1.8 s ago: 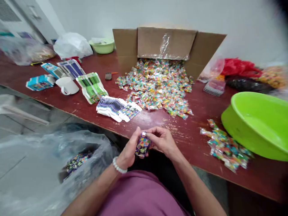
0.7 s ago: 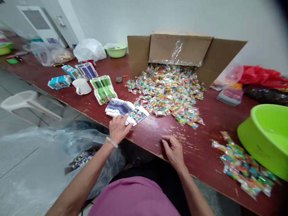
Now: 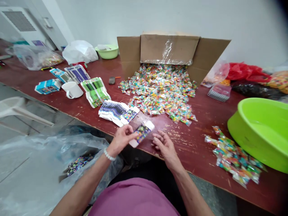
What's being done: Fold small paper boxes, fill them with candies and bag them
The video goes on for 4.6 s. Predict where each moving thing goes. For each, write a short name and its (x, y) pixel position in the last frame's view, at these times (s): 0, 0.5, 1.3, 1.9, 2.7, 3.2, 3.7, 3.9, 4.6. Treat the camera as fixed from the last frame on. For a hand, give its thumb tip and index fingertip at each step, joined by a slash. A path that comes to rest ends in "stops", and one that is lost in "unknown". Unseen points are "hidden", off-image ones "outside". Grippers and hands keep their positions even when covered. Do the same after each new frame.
purple printed paper box: (142, 133) (144, 154) (148, 158) (147, 153) (152, 160) (150, 163) (148, 157) (148, 157) (137, 138)
left hand: (139, 133)/(133, 134) (149, 166)/(152, 162) (152, 166)/(151, 167) (154, 153)/(152, 154) (151, 149)/(152, 144) (149, 143)/(155, 142) (145, 137)/(157, 149) (146, 138)/(157, 150) (142, 134)/(138, 128)
right hand: (156, 138)/(156, 132) (147, 147)/(148, 133) (152, 156)/(152, 155) (152, 145)/(152, 149) (156, 144)/(156, 147) (155, 147)/(154, 147) (152, 144)/(152, 146) (152, 143)/(152, 146) (153, 113)/(151, 111)

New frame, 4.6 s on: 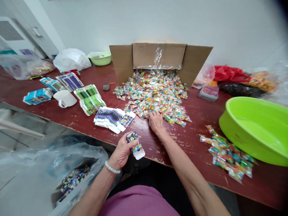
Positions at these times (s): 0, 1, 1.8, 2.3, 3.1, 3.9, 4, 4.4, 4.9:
purple printed paper box: (135, 144) (149, 160) (144, 160) (141, 161) (137, 156) hidden hidden hidden hidden
purple printed paper box: hidden hidden hidden hidden (126, 122) (126, 122) (126, 122) (127, 121) (134, 131)
left hand: (140, 140)/(135, 134) (153, 170)/(154, 155) (147, 148)/(151, 150) (144, 143)/(149, 150) (138, 142)/(144, 137) (80, 154)/(82, 151) (94, 145)/(95, 141) (128, 123)/(123, 121) (132, 131)/(126, 132)
right hand: (149, 117)/(147, 115) (154, 141)/(155, 142) (149, 152)/(148, 147) (148, 153)/(147, 154) (138, 168)/(139, 143) (153, 143)/(153, 137) (151, 144)/(151, 139) (152, 144)/(150, 142) (154, 139)/(153, 133)

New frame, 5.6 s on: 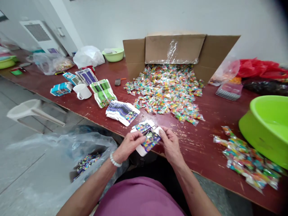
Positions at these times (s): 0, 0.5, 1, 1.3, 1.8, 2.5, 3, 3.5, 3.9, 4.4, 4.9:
purple printed paper box: (150, 141) (152, 151) (152, 150) (152, 153) (153, 147) (155, 154) (152, 157) (152, 153) (152, 154) stops
left hand: (146, 137)/(145, 140) (157, 162)/(162, 161) (158, 154)/(158, 163) (163, 165)/(160, 163) (160, 147)/(157, 145) (155, 145)/(157, 142) (151, 138)/(161, 148) (151, 136)/(162, 147) (153, 139)/(161, 150) (152, 137)/(160, 150) (152, 137)/(160, 147)
right hand: (160, 130)/(158, 127) (159, 137)/(157, 128) (158, 151)/(156, 146) (160, 156)/(160, 155) (158, 141)/(160, 147) (161, 140)/(160, 143) (159, 142)/(156, 143) (157, 141)/(156, 143) (157, 140)/(158, 143) (159, 140)/(156, 142) (160, 145)/(155, 145)

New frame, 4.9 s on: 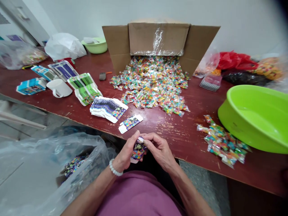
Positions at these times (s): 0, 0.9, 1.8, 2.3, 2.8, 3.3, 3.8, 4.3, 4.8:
purple printed paper box: (139, 151) (144, 145) (123, 153) (148, 150) (143, 155) (145, 150) (143, 151) (141, 151) (139, 149)
wrapped candy packet: hidden hidden (179, 116) (156, 144) (155, 140) (153, 142) hidden hidden hidden
left hand: (139, 132)/(148, 141) (146, 134)/(148, 130) (125, 155)/(125, 152) (152, 158)/(156, 150) (153, 146)/(155, 144) (154, 155)/(154, 144) (146, 137)/(150, 130) (143, 132)/(150, 133) (142, 131)/(151, 132)
right hand: (146, 140)/(142, 140) (147, 139)/(142, 133) (185, 117)/(185, 118) (161, 138)/(157, 139) (159, 134)/(157, 134) (156, 138)/(156, 137) (152, 141)/(150, 135) (148, 142)/(145, 142) (145, 139)/(143, 142)

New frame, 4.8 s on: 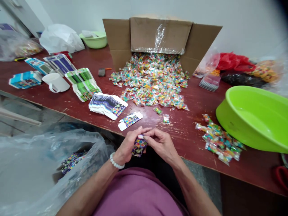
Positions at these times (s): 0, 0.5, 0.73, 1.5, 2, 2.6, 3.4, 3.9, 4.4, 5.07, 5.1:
purple printed paper box: (139, 146) (135, 143) (114, 146) hidden hidden hidden hidden hidden hidden hidden hidden
purple printed paper box: hidden (118, 109) (118, 109) (119, 108) (138, 125) (134, 143) (133, 149) (131, 149) (133, 149) (140, 138) (140, 138)
left hand: (142, 128)/(151, 129) (135, 125)/(141, 125) (117, 132)/(119, 127) (132, 123)/(127, 115) (137, 130)/(132, 120) (143, 150)/(145, 152) (139, 147)/(145, 151) (140, 149)/(143, 151) (146, 154)/(140, 151) (141, 139)/(135, 125) (141, 139)/(135, 124)
right hand: (145, 136)/(144, 139) (136, 151)/(133, 131) (123, 156)/(128, 128) (143, 128)/(141, 124) (148, 122)/(147, 119) (141, 139)/(139, 133) (142, 140)/(140, 139) (142, 143)/(141, 142) (140, 145)/(145, 147) (146, 132)/(147, 126) (146, 133)/(148, 126)

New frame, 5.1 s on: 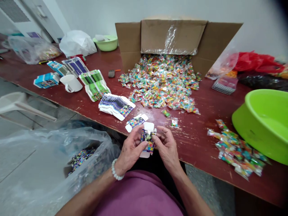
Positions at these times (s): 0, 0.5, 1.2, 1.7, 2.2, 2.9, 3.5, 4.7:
purple printed paper box: (148, 140) (145, 149) (143, 149) (144, 148) (148, 144) (146, 136) (153, 147) (147, 149)
wrapped candy packet: (174, 122) (174, 122) (174, 122) (174, 122) (174, 122) (163, 133) hidden hidden
left hand: (149, 143)/(143, 126) (149, 140)/(148, 138) (143, 130)/(154, 137) (144, 131)/(153, 133) (154, 139)/(153, 134) (145, 134)/(139, 128) (156, 155)/(159, 141) (148, 131)/(156, 139)
right hand: (154, 136)/(156, 128) (152, 137)/(153, 133) (150, 137)/(151, 139) (150, 141)/(148, 144) (174, 120)/(177, 116) (168, 131)/(168, 133) (158, 139)/(155, 139) (152, 140)/(153, 141)

